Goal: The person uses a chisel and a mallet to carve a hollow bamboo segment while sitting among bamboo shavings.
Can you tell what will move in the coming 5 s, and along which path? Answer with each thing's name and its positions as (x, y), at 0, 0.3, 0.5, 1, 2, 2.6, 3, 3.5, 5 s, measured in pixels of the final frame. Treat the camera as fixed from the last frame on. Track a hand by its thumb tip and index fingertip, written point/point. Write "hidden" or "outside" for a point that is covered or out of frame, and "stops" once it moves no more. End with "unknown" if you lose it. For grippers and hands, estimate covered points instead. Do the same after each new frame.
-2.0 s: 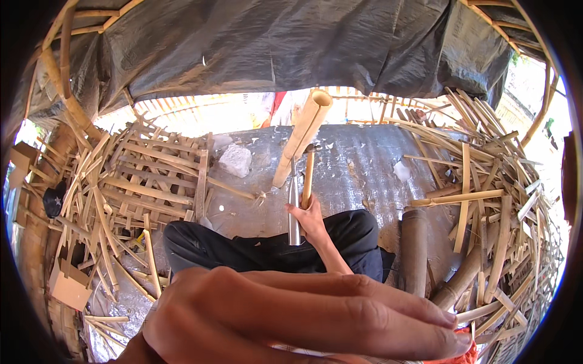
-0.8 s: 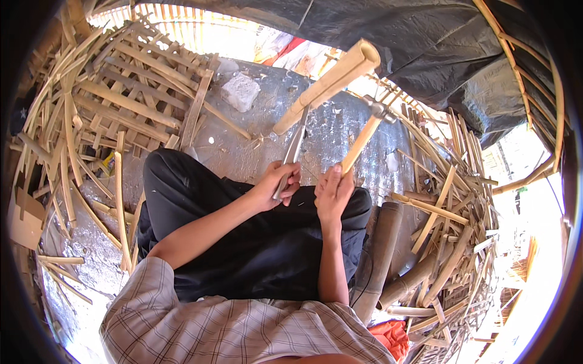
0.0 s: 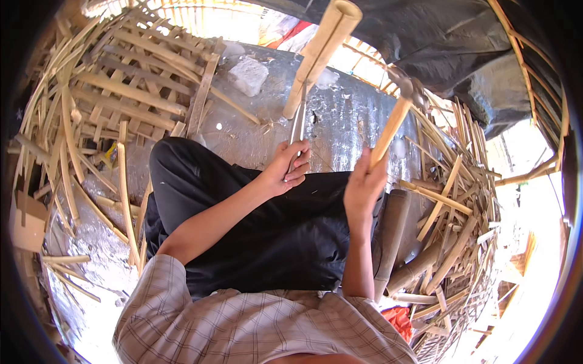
hollow bamboo segment: (319, 56) (303, 51) (305, 53) (337, 67) (326, 70) (292, 46) (287, 45) (297, 51) (328, 73)
wooden-handled hammer: (390, 130) (306, 137) (330, 128) (328, 113) (336, 125) (328, 119) (305, 133) (321, 112) (364, 107)
metal chisel blade: (298, 130) (283, 123) (287, 122) (298, 135) (302, 128) (284, 120) (282, 117) (288, 123) (304, 130)
left hand: (304, 141)/(301, 154) (287, 136)/(286, 148) (291, 136)/(290, 148) (299, 147)/(297, 156) (309, 147)/(302, 155) (297, 139)/(294, 144) (297, 138)/(294, 143) (303, 145)/(300, 147) (313, 157)/(308, 159)
right hand: (358, 152)/(358, 158) (316, 158)/(321, 162) (330, 159)/(336, 166) (327, 152)/(339, 148) (340, 151)/(341, 156) (335, 143)/(342, 150) (317, 148)/(323, 153) (329, 138)/(334, 144) (342, 140)/(348, 149)

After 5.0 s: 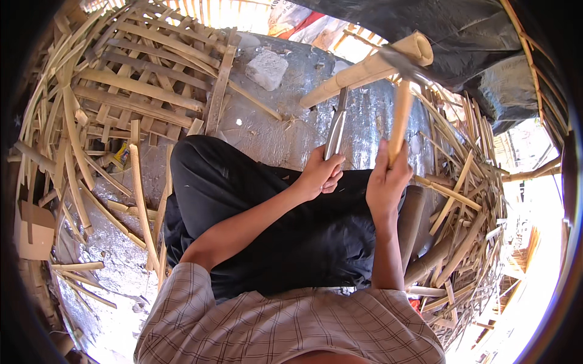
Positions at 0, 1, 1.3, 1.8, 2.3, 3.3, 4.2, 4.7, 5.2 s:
hollow bamboo segment: (363, 74) (326, 55) (338, 64) (365, 81) (367, 79) (361, 69) (357, 60) (333, 47) (339, 51)
wooden-handled hammer: (401, 114) (412, 123) (400, 123) (389, 136) (378, 134) (441, 130) (415, 128) (400, 107) (421, 98)
metal chisel blade: (336, 130) (320, 118) (330, 121) (347, 142) (344, 144) (339, 135) (335, 125) (321, 114) (325, 117)
left hand: (344, 158)/(339, 160) (336, 138)/(328, 146) (346, 144)/(332, 157) (360, 169)/(347, 181) (357, 170)/(346, 180) (350, 164)/(339, 172) (348, 152)/(336, 162) (336, 139)/(323, 150) (338, 143)/(328, 153)
right hand: (378, 145)/(383, 154) (396, 145)/(396, 153) (394, 149)/(395, 159) (384, 163)/(386, 171) (387, 161)/(389, 168) (407, 156)/(405, 162) (386, 143)/(390, 146) (383, 133)/(388, 133) (394, 123)/(397, 127)

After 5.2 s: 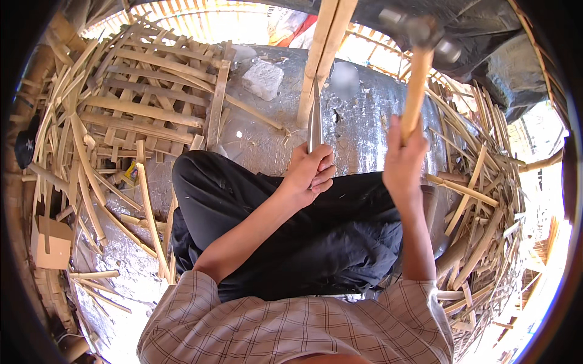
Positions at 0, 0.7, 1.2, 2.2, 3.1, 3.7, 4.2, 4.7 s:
hollow bamboo segment: (322, 53) (326, 52) (336, 55) (315, 50) (337, 64) (350, 74) (345, 65) (357, 71)
wooden-handled hammer: (414, 91) (343, 110) (342, 114) (353, 108) (354, 117) (366, 124) (394, 143) (372, 135)
metal chisel blade: (315, 123) (316, 124) (320, 127) (311, 122) (323, 130) (330, 134) (332, 140) (339, 143)
left hand: (331, 148)/(321, 159) (334, 149)/(323, 159) (335, 152)/(325, 162) (329, 147)/(319, 157) (338, 160)/(330, 164) (341, 164)/(333, 169) (345, 167)/(336, 174) (351, 168)/(341, 174)
right hand: (387, 122)/(392, 126) (360, 137)/(367, 141) (358, 141)/(365, 144) (353, 130)/(358, 137) (362, 149)/(366, 153) (372, 156)/(377, 164) (379, 164)/(383, 166) (380, 165)/(386, 168)

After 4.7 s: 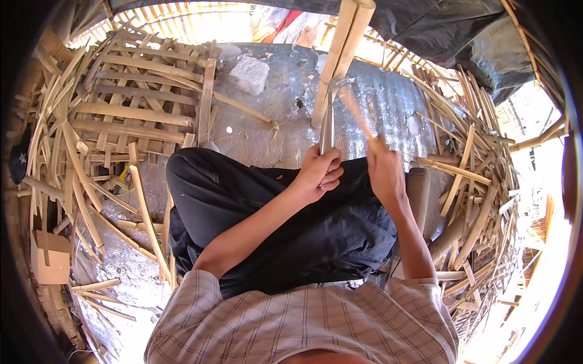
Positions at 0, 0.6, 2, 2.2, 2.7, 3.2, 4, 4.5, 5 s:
hollow bamboo segment: (339, 57) (349, 60) (343, 55) (340, 58) (338, 58) (337, 56) (350, 59) (339, 58) (308, 50)
wooden-handled hammer: (359, 118) (349, 121) (353, 112) (432, 84) (428, 84) (441, 105) (366, 97) (347, 129) (323, 132)
metal chisel blade: (327, 128) (331, 130) (327, 126) (328, 122) (327, 122) (326, 121) (328, 129) (322, 125) (299, 105)
left hand: (341, 152)/(332, 159) (344, 153)/(335, 158) (338, 153)/(328, 159) (341, 148)/(331, 154) (340, 146)/(331, 153) (339, 146)/(329, 152) (339, 152)/(330, 156) (333, 144)/(324, 151) (310, 119)/(301, 123)
right hand: (370, 147)/(375, 150) (362, 146)/(369, 148) (365, 139)/(372, 142) (406, 118)/(408, 128) (403, 114)/(409, 122) (408, 115)/(408, 124) (373, 128)/(380, 134) (349, 150)/(353, 158) (332, 153)/(337, 157)

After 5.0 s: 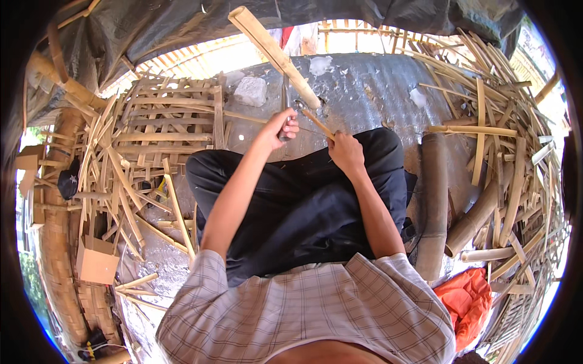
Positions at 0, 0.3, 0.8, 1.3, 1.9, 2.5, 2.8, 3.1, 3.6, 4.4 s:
hollow bamboo segment: (276, 57) (284, 47) (283, 49) (317, 42) (307, 40) (300, 44) (283, 44) (271, 51) (272, 53) (291, 44)
wooden-handled hammer: (317, 123) (308, 134) (313, 121) (336, 114) (352, 65) (338, 81) (311, 91) (313, 69) (316, 108) (318, 90)
metal chisel blade: (284, 103) (275, 83) (268, 69) (291, 88) (294, 91) (291, 94) (288, 93) (279, 92) (279, 89) (294, 95)
left hand: (297, 113)/(291, 118) (284, 93)/(278, 97) (264, 87)/(259, 91) (300, 94)/(293, 92) (305, 95)/(298, 95) (301, 98)/(296, 97) (299, 96)/(297, 94) (290, 96)/(286, 98) (290, 93)/(286, 95) (305, 98)/(300, 99)
right hand: (330, 139)/(338, 142) (322, 145)/(331, 146) (323, 140)/(332, 146) (333, 129)/(335, 137) (333, 76)/(336, 78) (322, 95)/(326, 94) (317, 113)/(322, 113) (315, 93)/(320, 106) (319, 119)/(325, 127) (321, 109)/(327, 120)

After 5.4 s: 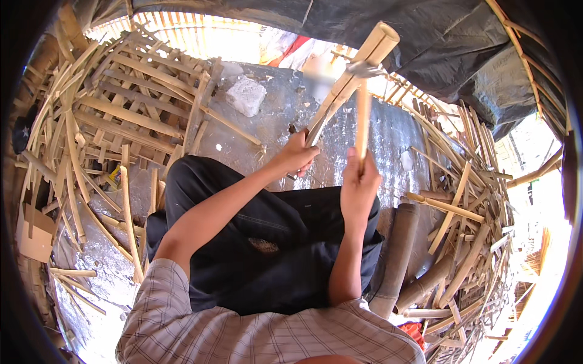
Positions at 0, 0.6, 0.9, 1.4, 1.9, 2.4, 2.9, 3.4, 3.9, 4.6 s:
hollow bamboo segment: (346, 84) (346, 84) (339, 81) (309, 81) (350, 91) (346, 94) (348, 96) (327, 81) (306, 77) (323, 77)
wooden-handled hammer: (363, 120) (353, 129) (434, 186) (353, 139) (351, 146) (452, 113) (391, 120) (346, 142) (471, 74) (426, 51)
metal chisel blade: (314, 136) (315, 133) (312, 137) (307, 127) (328, 153) (325, 147) (324, 145) (311, 135) (301, 129) (310, 131)
left hand: (319, 149)/(315, 142) (320, 148)/(315, 139) (322, 149)/(320, 137) (321, 138)/(316, 133) (336, 167)/(331, 158) (334, 165)/(328, 147) (334, 165)/(328, 150) (324, 152)/(317, 143) (317, 140)/(310, 135) (323, 147)/(315, 141)
right hand: (353, 150)/(353, 166) (346, 155)/(346, 164) (394, 168)/(386, 170) (351, 167)/(349, 177) (350, 173)/(350, 185) (419, 141)/(413, 155) (387, 149)/(389, 165) (349, 166)/(355, 171) (443, 105)/(437, 125) (414, 104)/(410, 122)

